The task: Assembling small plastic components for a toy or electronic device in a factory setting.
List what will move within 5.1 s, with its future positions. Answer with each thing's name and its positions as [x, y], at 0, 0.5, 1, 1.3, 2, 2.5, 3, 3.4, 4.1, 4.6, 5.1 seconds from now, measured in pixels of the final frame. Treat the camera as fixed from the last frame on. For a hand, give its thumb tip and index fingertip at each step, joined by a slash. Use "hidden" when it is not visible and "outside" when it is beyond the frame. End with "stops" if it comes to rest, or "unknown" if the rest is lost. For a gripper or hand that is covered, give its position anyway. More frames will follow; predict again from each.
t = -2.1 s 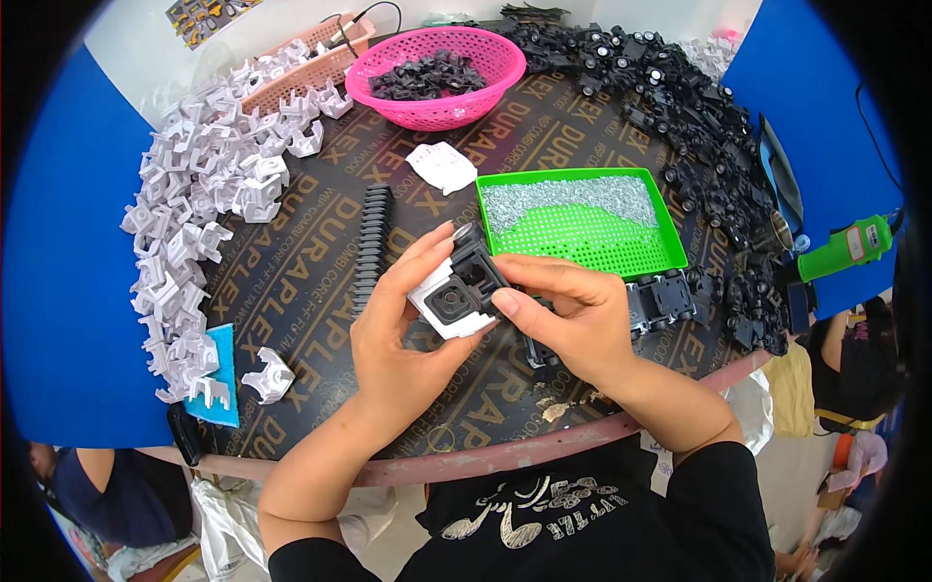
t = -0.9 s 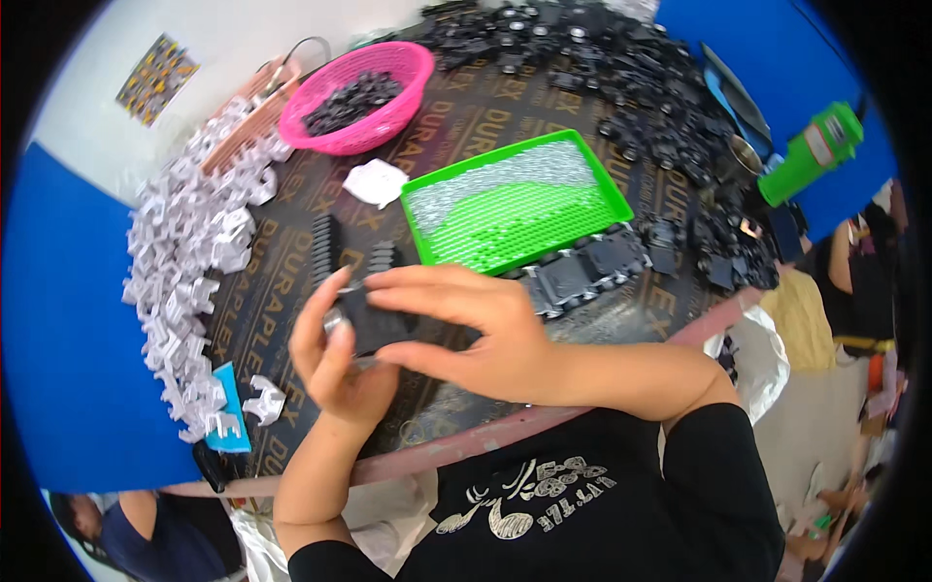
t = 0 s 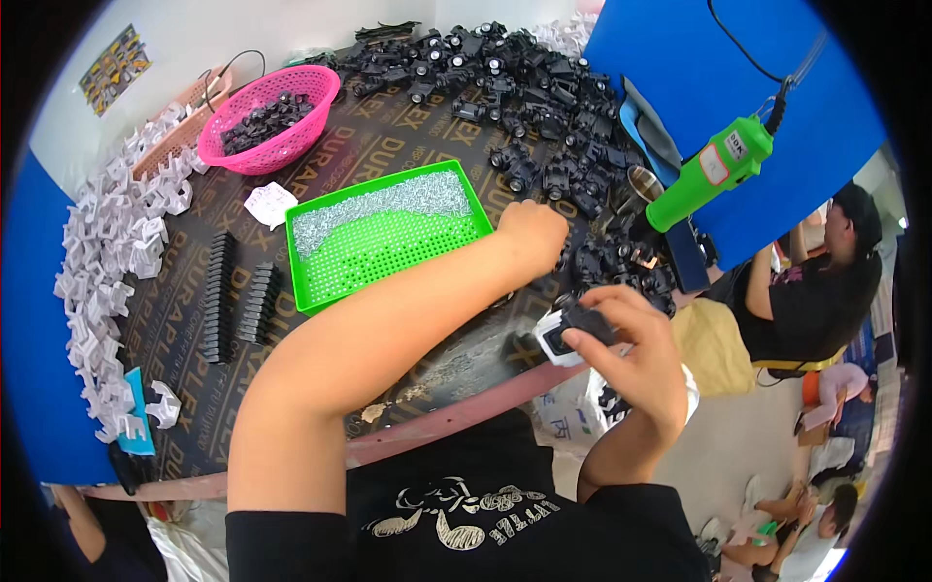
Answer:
black and white toy car: [575, 332] [520, 271] [515, 272] [511, 272] [501, 272] stops
white plastic car shell: hidden hidden hidden hidden [169, 301] [154, 289] [131, 297] [190, 325] [245, 322] [256, 350] [265, 347]
black plastic window frame: hidden hidden hidden hidden hidden hidden [297, 364] [256, 297] [261, 294] [258, 325] [257, 341]
white plastic car shell: hidden hidden hidden hidden hidden [159, 322] [187, 304] stops
white plastic car shell: hidden hidden hidden hidden hidden [169, 298] [159, 323] stops
short stack of black window frames: [259, 303] [259, 303] [259, 303] [259, 303] [263, 323] [278, 323] [266, 310] stops
left hand: [541, 245]/[551, 235] [374, 178]/[382, 134] [111, 309]/[107, 289] [163, 275]/[132, 236] [184, 318]/[172, 296] [156, 286]/[151, 276] [133, 311]/[126, 270] [225, 357]/[163, 263] [287, 362]/[221, 270] [284, 359]/[234, 292] [290, 353]/[246, 286]
right hand: [573, 337]/[591, 321] [515, 264]/[534, 264] [436, 267]/[443, 232] [286, 347]/[253, 286] [298, 352]/[287, 336] [313, 364]/[308, 358] [306, 357]/[294, 349] [257, 299]/[268, 281] [266, 287]/[283, 277] [261, 325]/[281, 315] [265, 335]/[272, 326]

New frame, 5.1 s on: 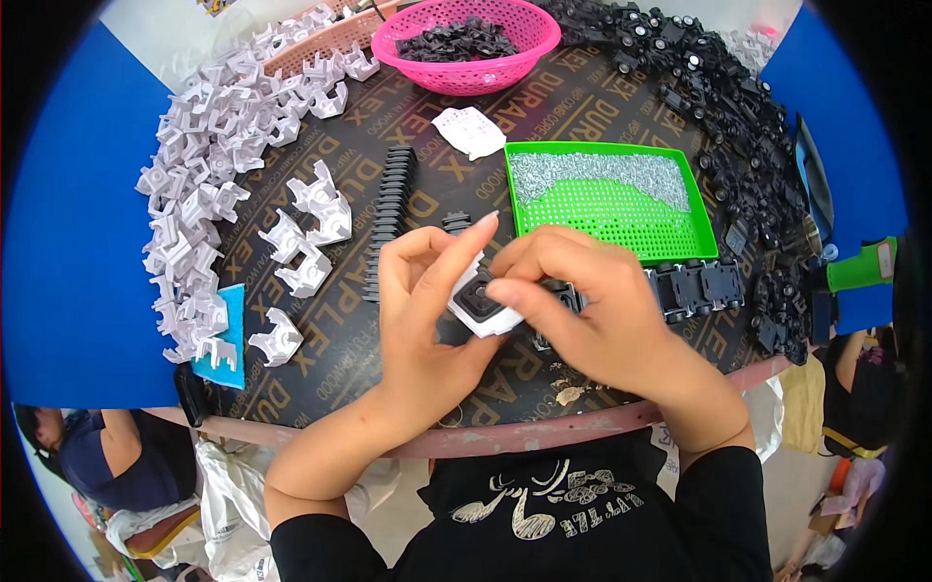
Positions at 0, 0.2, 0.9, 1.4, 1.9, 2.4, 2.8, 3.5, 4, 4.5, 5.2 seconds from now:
white plastic car shell: [481, 303] [383, 232] [373, 214] [332, 205] [494, 281] [424, 234] [362, 198] [448, 252] [455, 264] [414, 265] [455, 261]
black plastic window frame: [479, 295] [366, 237] [350, 218] [314, 214] [474, 276] [399, 226] [343, 200] [425, 253] [435, 269] [394, 261] [430, 260]
small black square insert: hidden hidden hidden hidden hidden hidden hidden [498, 235] [488, 249] [489, 254] [490, 259]
left hand: [497, 314]/[487, 224] [431, 256]/[345, 170] [411, 242]/[351, 166] [370, 225]/[313, 177] [504, 329]/[480, 229] [437, 265]/[396, 202] [387, 214]/[347, 165] [479, 297]/[439, 203] [485, 308]/[451, 213] [449, 297]/[416, 226] [466, 299]/[449, 213]
right hand: [505, 293]/[519, 284] [523, 248]/[519, 233] [691, 135]/[691, 125] [466, 74]/[480, 52] [471, 58]/[475, 49] [421, 159]/[432, 143] [455, 232]/[446, 205] [523, 260]/[508, 229] [521, 264]/[484, 223] [472, 293]/[458, 234] [729, 235]/[745, 208]

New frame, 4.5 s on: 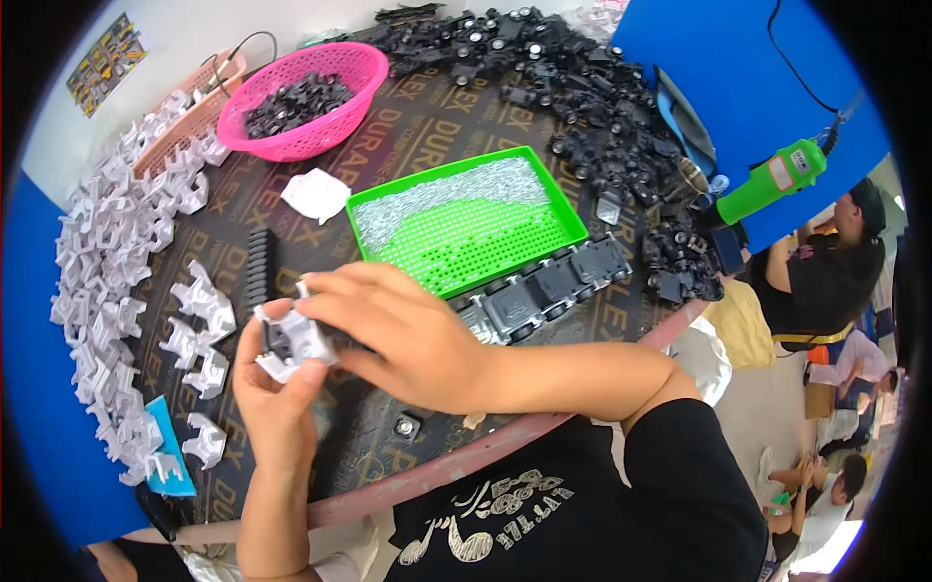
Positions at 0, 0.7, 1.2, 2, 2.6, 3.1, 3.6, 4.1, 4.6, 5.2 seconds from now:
white plastic car shell: [294, 339] [324, 327] [344, 322] [342, 342] [329, 350] [327, 352] [309, 355] [316, 361] [639, 229] hidden
black plastic window frame: [275, 340] [302, 332] [322, 326] [345, 342] [331, 348] [332, 351] [312, 357] hidden hidden hidden
small black square insert: [352, 311] [354, 316] [371, 308] hidden hidden hidden hidden hidden hidden hidden
black wheeled car chassis: hidden [629, 181] [602, 135] [388, 332] [365, 311] [365, 314] [329, 319] [368, 351] [651, 237] [628, 251]
left hand: [330, 361]/[289, 300] [339, 362]/[311, 281] [378, 362]/[327, 278] [399, 377]/[352, 285] [395, 369]/[318, 271] [396, 373]/[315, 271] [366, 365]/[276, 280] [365, 361]/[309, 338] [425, 412]/[398, 371] [187, 327]/[181, 299]
right hand: [351, 350]/[315, 304] [614, 205]/[625, 174] [588, 161]/[583, 122] [384, 336]/[360, 280] [398, 390]/[334, 308] [409, 389]/[338, 309] [375, 392]/[347, 293] [364, 401]/[409, 363] [638, 237]/[660, 250] [412, 354]/[396, 339]

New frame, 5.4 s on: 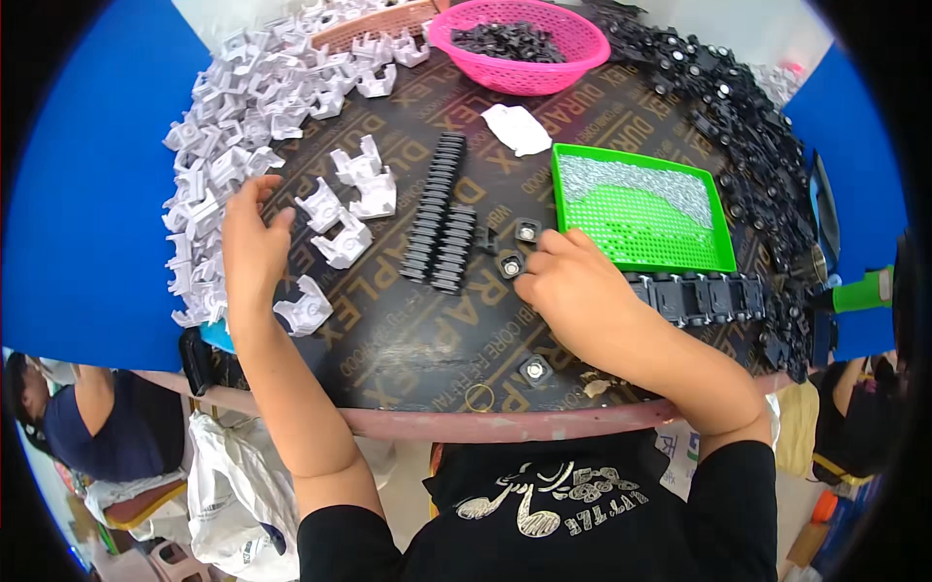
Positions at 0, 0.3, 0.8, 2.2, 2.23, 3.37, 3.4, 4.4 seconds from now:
white plastic car shell: [342, 243] [349, 236] [419, 200] [501, 215] [505, 220] [340, 181] [340, 179] [363, 188]
small black square insert: [535, 290] [534, 286] [532, 280] [543, 246] [543, 243] hidden hidden hidden
short stack of black window frames: [454, 249] [454, 249] [454, 249] hidden hidden [452, 248] [450, 248] [420, 283]
left hand: [291, 214]/[276, 186] [352, 264]/[326, 219] [405, 229]/[383, 160] [534, 284]/[463, 208] [538, 287]/[465, 208] [367, 165]/[339, 145] [371, 167]/[343, 145] [409, 179]/[376, 158]
right hand: [543, 310]/[535, 296] [553, 299]/[547, 292] [555, 300]/[545, 280] [561, 275]/[561, 210] [559, 271]/[559, 210] [488, 269]/[485, 245] [480, 268]/[475, 247] [441, 367]/[421, 339]

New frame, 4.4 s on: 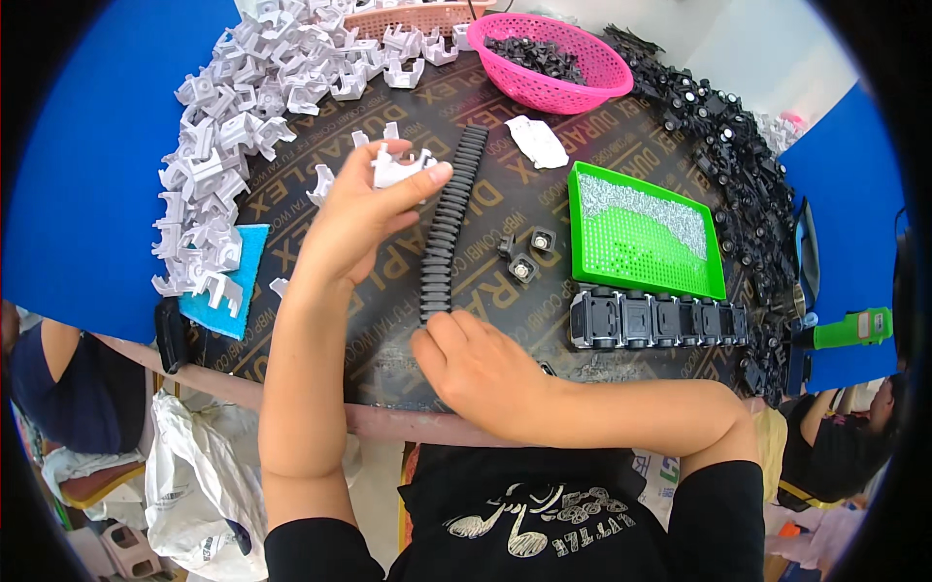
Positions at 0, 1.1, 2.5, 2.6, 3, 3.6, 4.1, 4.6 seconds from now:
white plastic car shell: [403, 170] [540, 284] [475, 199] [495, 216] [526, 249] [529, 258] [548, 264] [542, 266]
small black square insert: hidden [560, 244] [504, 199] [524, 218] [553, 249] [563, 254] [571, 258] [557, 253]
black plastic window frame: [434, 319] [581, 265] [459, 194] [475, 208] [509, 245] [522, 256] [529, 263] [532, 265]
black wheeled car chassis: hidden hidden [731, 227] [724, 230] [693, 185] [590, 252] [648, 241] [619, 220]
short stack of black window frames: [437, 279] hidden [454, 270] stops
left hand: [447, 171]/[405, 147] [551, 302]/[572, 218] [516, 236]/[474, 163] [533, 261]/[498, 173] [559, 297]/[536, 211] [560, 307]/[549, 213] [574, 314]/[555, 217] [565, 299]/[554, 211]
right hand: [444, 369]/[428, 337] [588, 264]/[592, 248] [725, 241]/[742, 227] [717, 251]/[734, 239] [689, 237]/[700, 203] [577, 317]/[600, 206] [612, 286]/[672, 208] [605, 260]/[612, 196]

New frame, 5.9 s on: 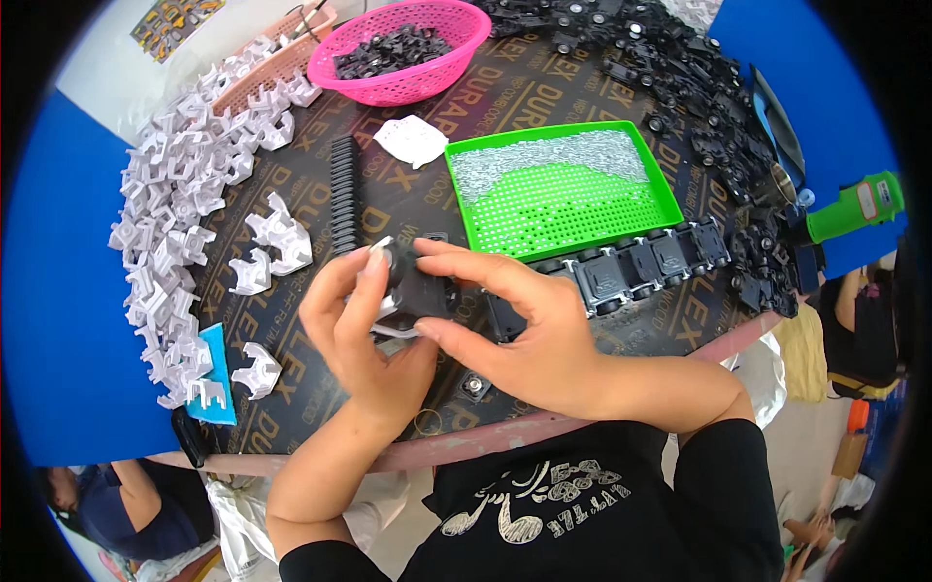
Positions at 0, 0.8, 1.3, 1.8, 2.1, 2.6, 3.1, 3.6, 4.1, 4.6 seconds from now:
white plastic car shell: [390, 308] [360, 324] [738, 188] hidden hidden hidden hidden hidden hidden hidden
black wheeled car chassis: [417, 284] [398, 327] [756, 196] [725, 229] stops
white plastic car shell: [271, 221] [271, 221] [271, 221] [271, 221] [271, 221] [268, 224] [368, 319] [399, 329] [443, 346] [423, 383]
small black square insert: [475, 384] [475, 384] [475, 384] [475, 384] [475, 384] [486, 331] [501, 251] [477, 339] [468, 311] [440, 366]
left hand: [421, 302]/[379, 257] [424, 326]/[348, 331] [453, 322]/[414, 252] [502, 391]/[444, 306] [377, 369]/[319, 313] [306, 279]/[282, 259] [346, 358]/[327, 316] [379, 354]/[368, 294] [402, 338]/[423, 302] [381, 371]/[406, 341]
right hand: [434, 330]/[431, 263] [426, 366]/[415, 287] [737, 205]/[754, 202] [718, 231]/[730, 228] [618, 327]/[614, 287] [485, 388]/[450, 381] [515, 286]/[492, 220] [487, 354]/[460, 309] [492, 327]/[474, 293] [488, 372]/[447, 358]

